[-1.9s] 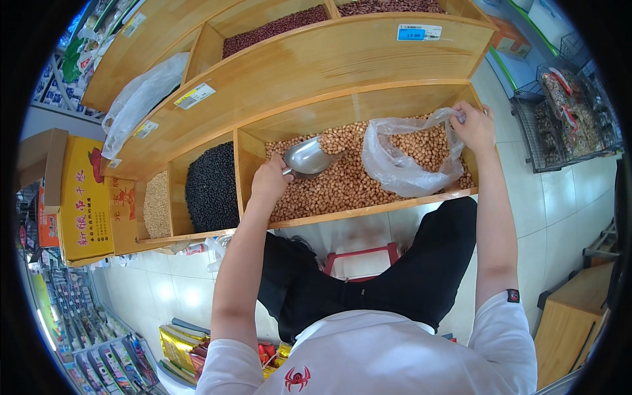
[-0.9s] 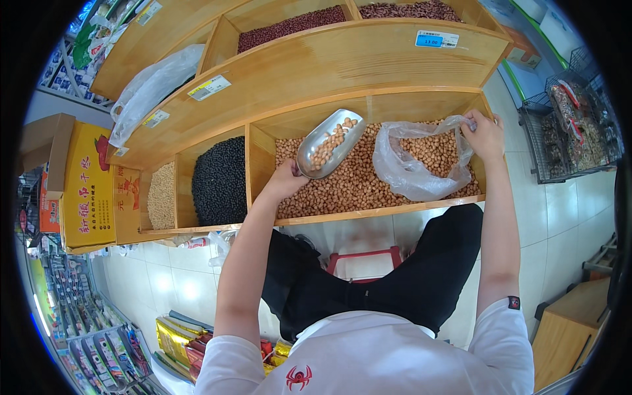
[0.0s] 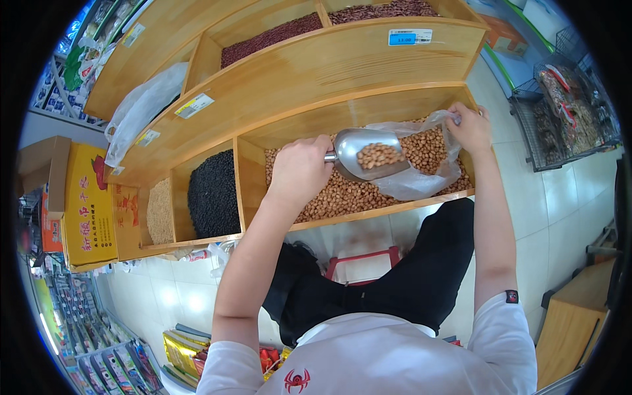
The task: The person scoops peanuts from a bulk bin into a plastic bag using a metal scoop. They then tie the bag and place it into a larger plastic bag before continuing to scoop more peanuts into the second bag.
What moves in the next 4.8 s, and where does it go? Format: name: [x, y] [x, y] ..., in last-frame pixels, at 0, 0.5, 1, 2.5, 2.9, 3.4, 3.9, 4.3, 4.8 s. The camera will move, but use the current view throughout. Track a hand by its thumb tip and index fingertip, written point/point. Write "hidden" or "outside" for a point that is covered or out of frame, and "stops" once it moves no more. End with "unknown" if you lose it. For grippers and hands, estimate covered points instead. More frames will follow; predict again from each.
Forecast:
metal scoop: [367, 154] [334, 143] [293, 166] [323, 146] [335, 145] [364, 153] [354, 147] [304, 163] [310, 169]
left hand: [328, 162]/[325, 150] [298, 166]/[290, 155] [269, 186]/[261, 175] [302, 180]/[293, 171] [300, 166]/[293, 157] [324, 156]/[325, 149] [310, 155]/[306, 148] [275, 186]/[266, 178] [284, 185]/[276, 174]

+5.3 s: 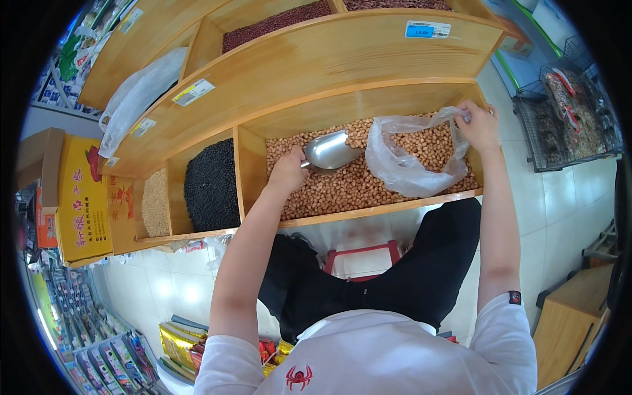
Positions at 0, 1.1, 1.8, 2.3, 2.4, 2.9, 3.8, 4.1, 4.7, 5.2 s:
metal scoop: [330, 151] [344, 142] [364, 142] [365, 132] [352, 129] [315, 154] [329, 146] [334, 139] [342, 135] [381, 146]
left hand: [305, 172]/[299, 159] [309, 159]/[301, 149] [320, 140]/[321, 134] [315, 131]/[317, 123] [306, 138]/[303, 129] [282, 168]/[277, 160] [307, 173]/[296, 167] [309, 170]/[298, 165] [308, 155]/[303, 146] [337, 146]/[337, 139]

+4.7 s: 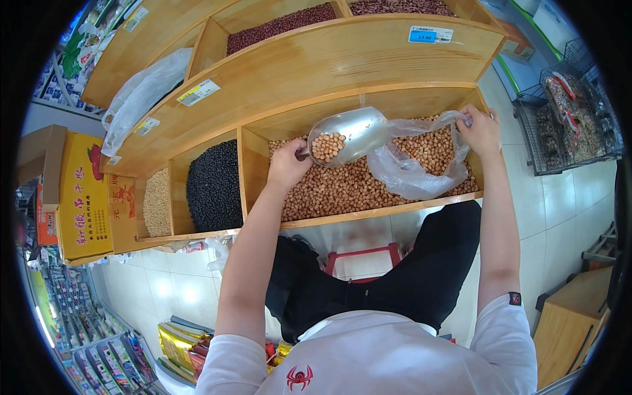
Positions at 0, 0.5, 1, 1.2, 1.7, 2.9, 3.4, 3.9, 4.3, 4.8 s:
metal scoop: [346, 137] [385, 149] [363, 138] [320, 148] [299, 175] [334, 149] [340, 139] [391, 151] [394, 144] [304, 166]
left hand: [311, 157]/[306, 148] [341, 148]/[341, 142] [322, 151]/[315, 139] [289, 165]/[281, 154] [276, 188]/[266, 174] [313, 177]/[303, 167] [315, 168]/[304, 158] [345, 149]/[343, 140] [352, 145]/[349, 137] [269, 167]/[268, 156]

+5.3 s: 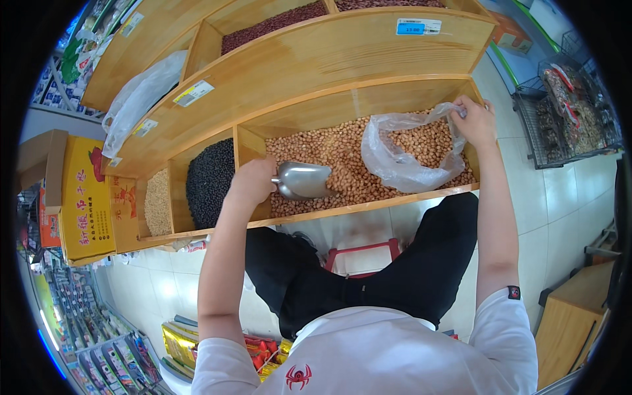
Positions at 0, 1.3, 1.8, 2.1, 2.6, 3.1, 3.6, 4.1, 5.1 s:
metal scoop: [301, 181] [329, 144] [329, 133] [339, 140] [372, 151] [345, 133] [310, 171] [328, 152] [331, 137]
left hand: [273, 187]/[270, 173] [307, 174]/[295, 163] [303, 164]/[292, 155] [301, 158]/[294, 148] [331, 151]/[329, 142] [304, 147]/[296, 134] [280, 185]/[276, 172] [303, 170]/[297, 159] [305, 168]/[298, 158]

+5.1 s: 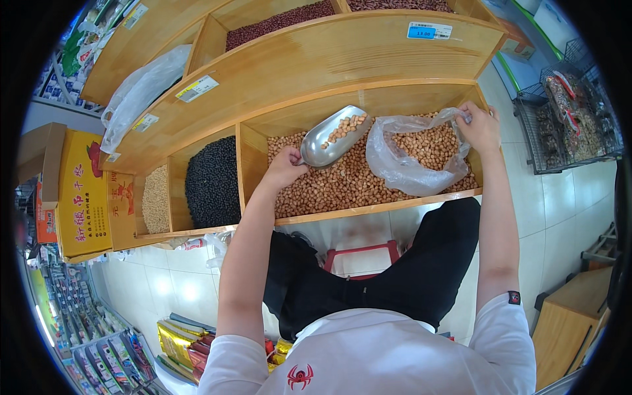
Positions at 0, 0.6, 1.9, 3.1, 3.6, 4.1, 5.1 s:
metal scoop: [334, 137] [360, 142] [319, 161] [312, 157] stops
clear plastic bag for peanuts: [418, 154] [421, 156] [415, 154] [416, 158] [420, 146] [387, 163] [367, 189]
left hand: [307, 168]/[300, 158] [316, 153]/[312, 143] [290, 179]/[286, 164] [366, 141]/[373, 138] [357, 118]/[351, 117] [324, 127]/[325, 115] [349, 149]/[374, 108]
right hand: [460, 116]/[463, 112] [460, 115]/[462, 111] [459, 114]/[461, 111] [458, 114]/[461, 108] [472, 91]/[476, 76] [456, 83]/[461, 58] [370, 141]/[371, 123]

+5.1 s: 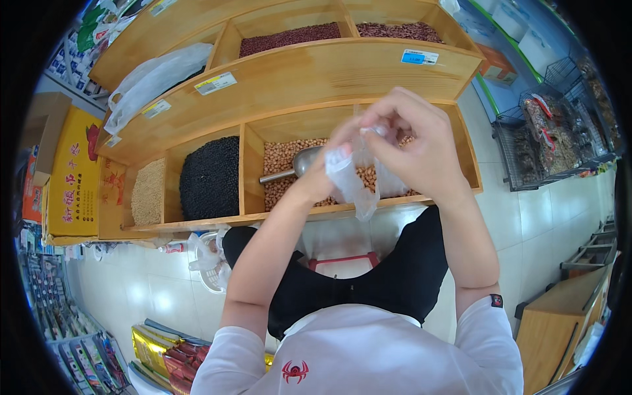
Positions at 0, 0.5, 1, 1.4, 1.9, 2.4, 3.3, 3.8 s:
clear plastic bag for peanuts: [365, 176] [346, 165] [361, 154] [371, 142] [348, 139] [343, 146] [343, 164] [347, 170]
left hand: [354, 142]/[371, 116] [328, 114]/[338, 131] [352, 140]/[343, 113] [373, 178]/[372, 147] [348, 136]/[350, 132] [344, 132]/[348, 132] [346, 154]/[345, 148] [354, 156]/[353, 158]
right hand: [371, 135]/[374, 121] [354, 196]/[346, 144] [360, 138]/[359, 123] [358, 136]/[360, 123] [352, 148]/[362, 119] [349, 156]/[351, 153] [352, 163]/[337, 140] [363, 155]/[364, 155]

